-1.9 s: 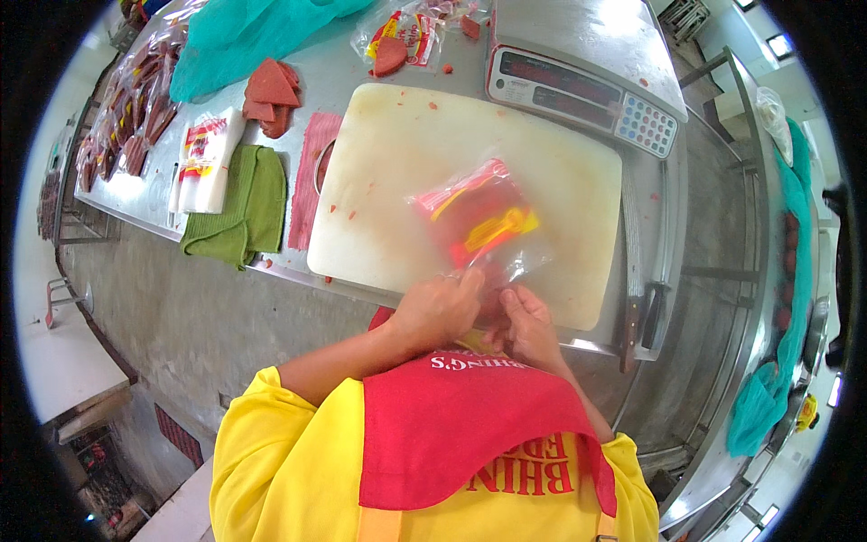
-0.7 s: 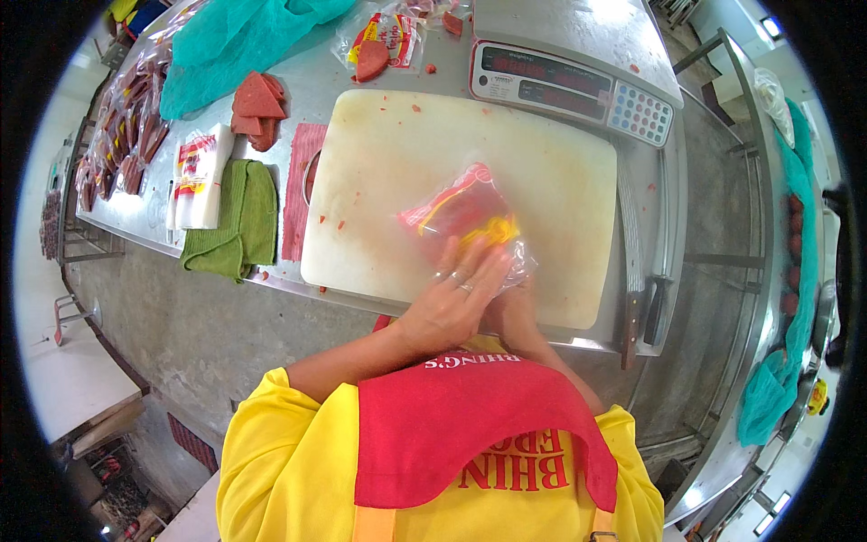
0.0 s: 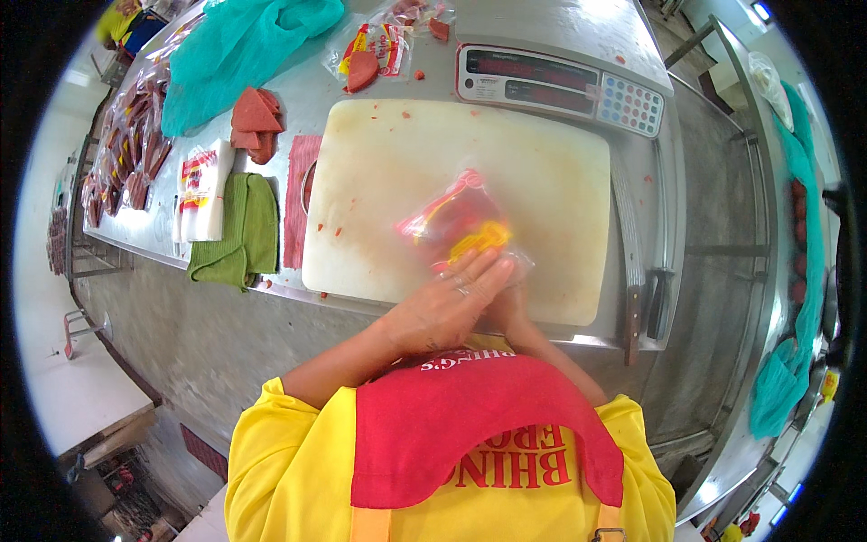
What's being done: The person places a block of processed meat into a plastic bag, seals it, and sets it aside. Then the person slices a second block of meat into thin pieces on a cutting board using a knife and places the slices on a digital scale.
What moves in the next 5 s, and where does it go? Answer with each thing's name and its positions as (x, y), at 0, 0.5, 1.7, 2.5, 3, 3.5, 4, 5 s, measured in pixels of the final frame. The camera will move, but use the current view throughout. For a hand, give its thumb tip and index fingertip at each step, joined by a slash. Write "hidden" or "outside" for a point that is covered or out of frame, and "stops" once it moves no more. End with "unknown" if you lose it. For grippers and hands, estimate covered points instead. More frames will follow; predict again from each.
clear printed bag of red sausages: (461, 230) (478, 242) (477, 253) (486, 273) (478, 272) (457, 286) (289, 346) (137, 251)
left hand: (477, 310)/(504, 263) (506, 220)/(510, 169) (493, 266)/(499, 191) (410, 176)/(427, 193) (440, 226)/(453, 229) (408, 245)/(423, 248) (275, 322)/(289, 316) (122, 248)/(131, 248)
right hand: (464, 267)/(462, 256) (475, 297)/(464, 288) (526, 254)/(529, 220) (561, 175)/(505, 191) (491, 244)/(482, 233) (472, 244)/(469, 248) (283, 287)/(288, 300) (136, 209)/(145, 209)

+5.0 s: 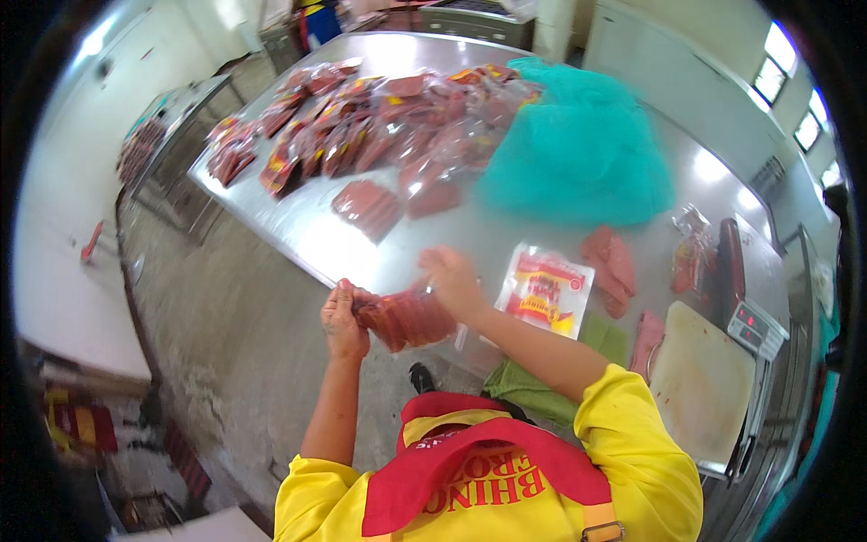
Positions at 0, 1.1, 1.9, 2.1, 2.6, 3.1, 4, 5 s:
clear printed bag of red sausages: (404, 316) (397, 217) stops
stack of white printed bags: (545, 293) (545, 293) (534, 307) (538, 304) (506, 239) stops
slim silver pen: (473, 321) (473, 321) (473, 321) (473, 321) (473, 321) (464, 299) (448, 262) (447, 282)
left hand: (341, 281)/(360, 292) (502, 277)/(500, 269) (514, 318)/(489, 301) (518, 317)/(505, 304) (531, 195)/(545, 170) (517, 255)/(501, 233) (413, 242)/(407, 232) (513, 314)/(526, 329)
right hand: (421, 256)/(420, 261) (561, 316)/(570, 293) (561, 290)/(564, 253) (565, 282)/(565, 236) (520, 263)/(523, 255) (589, 273)/(617, 248) (442, 303)/(447, 283) (593, 338)/(588, 338)

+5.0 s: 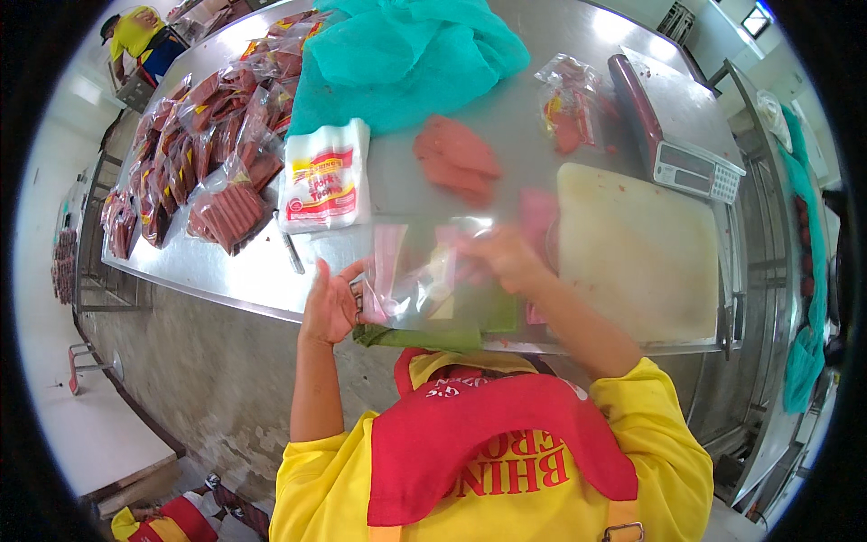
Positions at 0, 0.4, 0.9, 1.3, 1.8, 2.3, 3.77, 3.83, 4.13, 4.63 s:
clear plastic bag with yellow logo: (417, 274) (425, 273) (420, 274) (416, 265) (424, 253) (467, 269) (420, 278) stops
pink meat slice: hidden (459, 146) (513, 167) (526, 255) (510, 297) (491, 308) (398, 303) stops
pink meat slice: hidden hidden (446, 143) (446, 143) (446, 143) (446, 143) (469, 131) (474, 130) (520, 232) (520, 290)
left hand: (342, 259)/(380, 264) (382, 289)/(357, 265) (461, 297)/(444, 266) (462, 293)/(450, 260) (461, 280)/(453, 249) (495, 309)/(504, 278) (478, 303)/(466, 267) (476, 303)/(465, 270) (470, 299)/(459, 264) (463, 283)/(456, 254)
right hand: (455, 247)/(452, 247) (458, 171)/(473, 148) (533, 167)/(506, 142) (552, 258)/(534, 251) (525, 276)/(516, 269) (505, 292)/(486, 276) (477, 116)/(475, 111) (493, 122)/(479, 114) (549, 245)/(530, 227) (549, 293)/(545, 253)

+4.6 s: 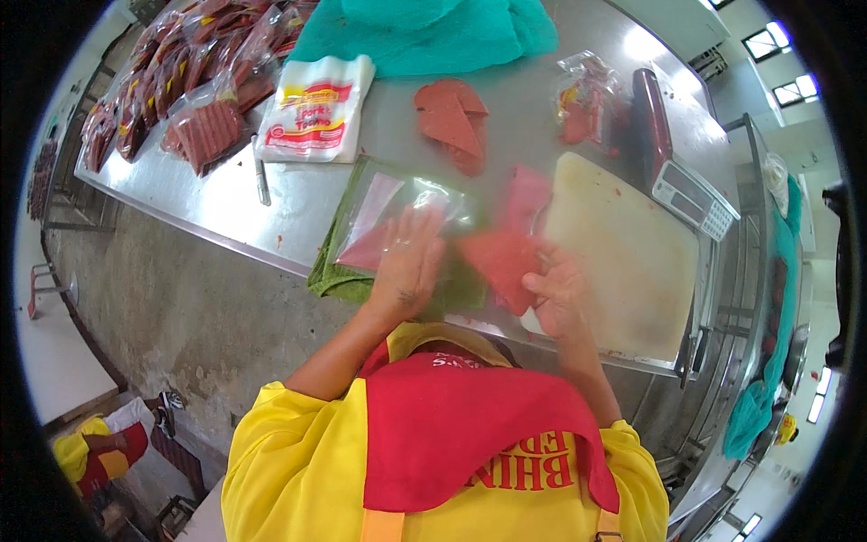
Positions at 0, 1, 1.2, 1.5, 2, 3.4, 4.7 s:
pink meat slice: (503, 266) (413, 237) hidden hidden hidden hidden hidden
pink meat slice: (451, 122) (451, 122) (451, 122) (454, 121) (461, 122) (429, 240) hidden
pink meat slice: hidden hidden hidden hidden (446, 95) (446, 95) (423, 104)
left hand: (440, 246)/(439, 215) (447, 262)/(450, 224) (445, 261)/(446, 225) (458, 265)/(446, 218) (445, 280)/(432, 223) (443, 268)/(449, 229) (333, 268)/(319, 240)
right hand: (530, 277)/(532, 235) (435, 254)/(426, 225) (447, 272)/(441, 259) (433, 132)/(440, 102) (456, 126)/(466, 99) (438, 284)/(435, 268) (432, 102)/(438, 96)

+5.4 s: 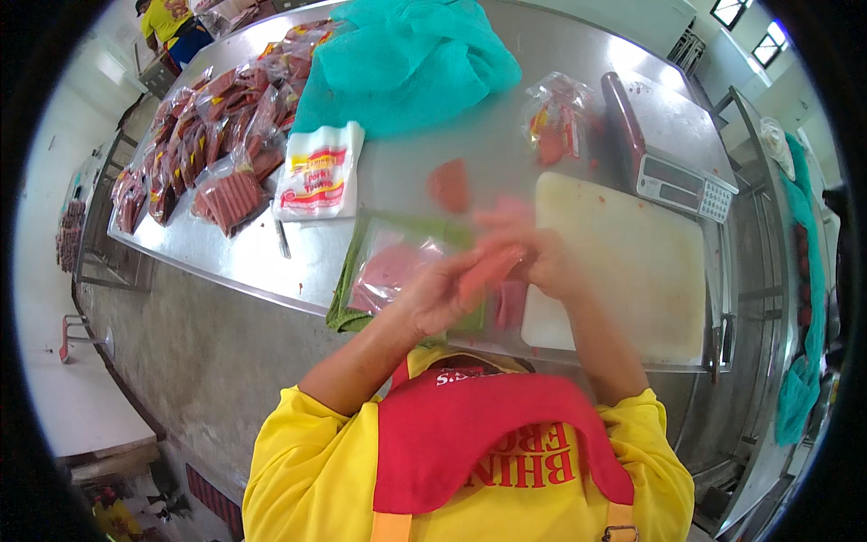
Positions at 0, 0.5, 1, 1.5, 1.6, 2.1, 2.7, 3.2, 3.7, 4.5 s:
pink meat slice: (489, 272) (480, 302) (430, 272) (413, 267) hidden hidden hidden hidden hidden hidden
pink meat slice: (450, 186) (450, 186) (450, 186) (450, 186) (450, 186) (454, 183) (490, 299) (441, 286) (411, 270) hidden
left hand: (477, 241)/(505, 246) (412, 246)/(406, 233) (441, 283)/(438, 259) (438, 288)/(438, 261) (435, 297)/(434, 263) (377, 289)/(350, 249) (428, 291)/(398, 245) (438, 274)/(428, 256) (444, 272)/(437, 254) (401, 220)/(401, 238)
right hand: (498, 269)/(488, 219) (479, 292)/(466, 285) (449, 275)/(441, 258) (429, 279)/(422, 261) (440, 288)/(437, 278) (439, 191)/(456, 169) (509, 300)/(493, 288) (446, 289)/(424, 261) (433, 286)/(439, 260) (433, 293)/(437, 267)

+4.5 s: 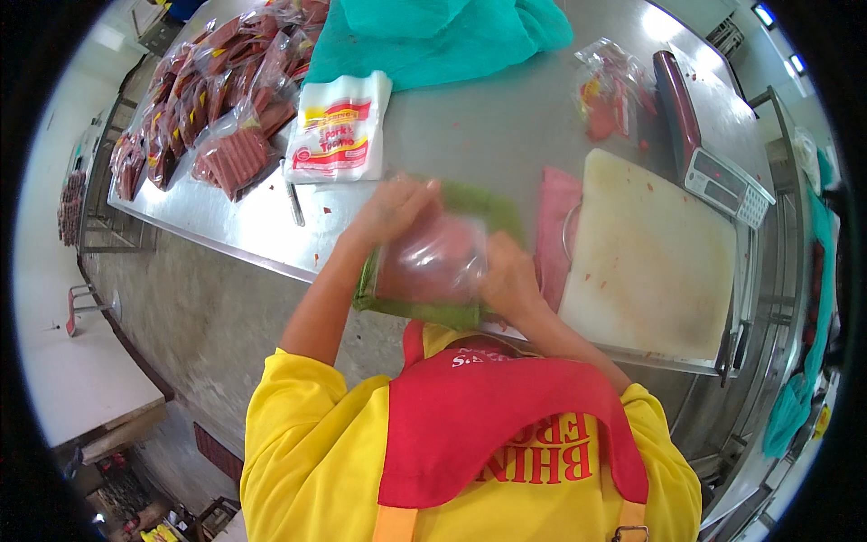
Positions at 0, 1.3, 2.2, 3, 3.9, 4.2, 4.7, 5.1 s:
clear plastic bag with yellow logo: (433, 257) (429, 286) (419, 287) (426, 281) (415, 279) (417, 278) (424, 281) (432, 281)
left hand: (434, 186)/(431, 204) (415, 260)/(404, 222) (399, 310)/(373, 301) (401, 259)/(389, 245) (468, 314)/(453, 277) (472, 314)/(466, 282) (455, 364)/(446, 321) (417, 319)/(439, 291)
right hand: (466, 270)/(471, 241) (461, 293)/(455, 266) (447, 295)/(446, 282) (450, 294)/(471, 291) (473, 298)/(476, 251) (474, 287)/(469, 240) (500, 279)/(491, 234) (498, 258)/(487, 243)

